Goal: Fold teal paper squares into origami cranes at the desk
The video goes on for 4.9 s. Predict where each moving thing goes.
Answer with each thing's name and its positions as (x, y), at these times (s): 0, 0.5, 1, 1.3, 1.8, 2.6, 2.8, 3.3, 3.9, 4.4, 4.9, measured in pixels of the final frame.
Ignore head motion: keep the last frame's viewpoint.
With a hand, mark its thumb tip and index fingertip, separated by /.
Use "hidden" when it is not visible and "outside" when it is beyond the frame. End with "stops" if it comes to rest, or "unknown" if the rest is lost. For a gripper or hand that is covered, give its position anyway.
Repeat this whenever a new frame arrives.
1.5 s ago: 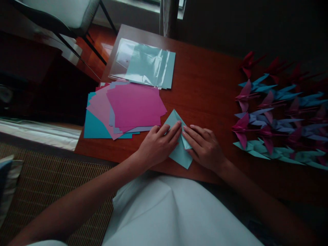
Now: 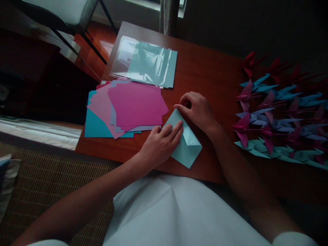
left hand: (177, 141)/(184, 129) (178, 141)/(184, 128) (173, 138)/(175, 123) (175, 133)/(169, 116) (171, 127)/(171, 112) (167, 126)/(162, 116) (170, 127)/(165, 117) (174, 137)/(163, 118) (175, 135)/(177, 120) (172, 139)/(178, 120) (190, 152)/(185, 126)
right hand: (176, 105)/(182, 106) (189, 124)/(194, 121) (192, 130)/(190, 120) (197, 125)/(195, 118) (190, 129)/(185, 122) (179, 131)/(183, 118) (177, 132)/(184, 118) (183, 132)/(187, 119) (184, 133)/(187, 121) (184, 131)/(185, 118) (188, 128)/(185, 113)

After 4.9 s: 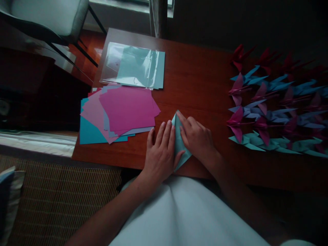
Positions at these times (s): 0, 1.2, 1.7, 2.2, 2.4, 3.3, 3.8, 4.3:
left hand: (184, 151)/(177, 126) (181, 156)/(178, 134) unknown
right hand: (182, 127)/(177, 112) (182, 129)/(176, 115) (181, 129)/(176, 114) (181, 129)/(175, 113) (181, 129)/(176, 113) (181, 125)/(177, 110) (180, 129)/(176, 115) (180, 133)/(172, 123)

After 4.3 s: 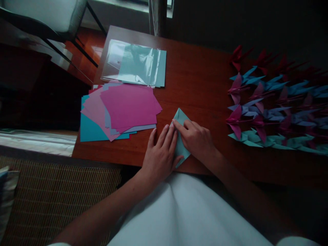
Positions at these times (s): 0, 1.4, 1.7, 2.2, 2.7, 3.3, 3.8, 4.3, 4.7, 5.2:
creased light teal paper square: (179, 139) (181, 138) (182, 138) (180, 138) (178, 147) (180, 138) (176, 138) (175, 139) stops
right hand: (181, 130)/(173, 121) (176, 116)/(180, 109) (181, 103)/(186, 101) (187, 121)/(187, 117) (193, 127)/(193, 124) (193, 128)/(197, 128) (192, 138)/(182, 129) (190, 143)/(178, 136) (189, 143)/(177, 140) (188, 143)/(179, 137)

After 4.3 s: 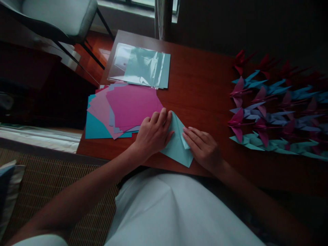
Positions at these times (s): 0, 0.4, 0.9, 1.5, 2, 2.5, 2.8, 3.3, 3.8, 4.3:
left hand: (173, 131)/(171, 112) (173, 131)/(171, 112) (172, 130)/(171, 112) (178, 147)/(181, 132) (178, 148)/(182, 132) (178, 148)/(182, 134) (178, 147)/(182, 133) (177, 147)/(182, 134) (177, 148)/(182, 133) (173, 146)/(177, 131)
right hand: (191, 144)/(179, 136) (190, 145)/(178, 140) (189, 144)/(181, 138) (188, 147)/(181, 138) (184, 126)/(186, 126) (183, 125)/(187, 127) (177, 117)/(182, 119) (170, 107)/(177, 110) (183, 125)/(188, 126) (181, 135)/(185, 118)

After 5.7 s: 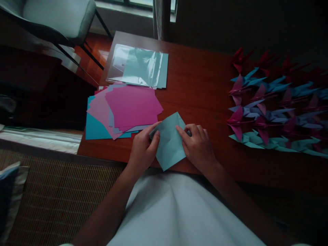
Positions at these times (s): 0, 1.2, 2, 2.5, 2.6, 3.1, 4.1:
creased light teal paper square: (171, 139) (175, 140) (176, 141) (176, 140) (176, 140) (177, 141) (178, 141)
left hand: (161, 132)/(163, 123) (177, 155)/(173, 129) stops
right hand: (184, 137)/(176, 127) (180, 128)/(178, 115) (180, 129)/(176, 115) (179, 129)/(176, 115) (180, 129)/(176, 115) (171, 121)/(176, 115) (178, 110)/(182, 111)

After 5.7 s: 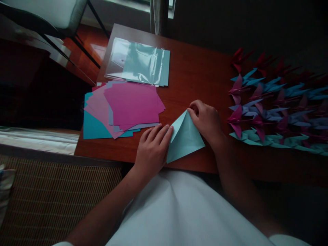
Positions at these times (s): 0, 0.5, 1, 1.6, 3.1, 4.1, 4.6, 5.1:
creased light teal paper square: (182, 137) (178, 148) (184, 143) (184, 133) (183, 132) (187, 134) (187, 137) (182, 140)
left hand: (169, 143)/(174, 129) (163, 127)/(167, 130) (163, 131)/(166, 127) (168, 138)/(165, 125) (160, 142)/(157, 122) (161, 137)/(160, 121) (170, 161)/(165, 122) (175, 170)/(169, 133)
right hand: (189, 109)/(189, 108) (192, 119)/(190, 120) (201, 118)/(200, 123) (207, 118)/(204, 122) (208, 121)/(203, 120) (199, 147)/(201, 124) (201, 146)/(201, 125) (202, 146)/(197, 126)

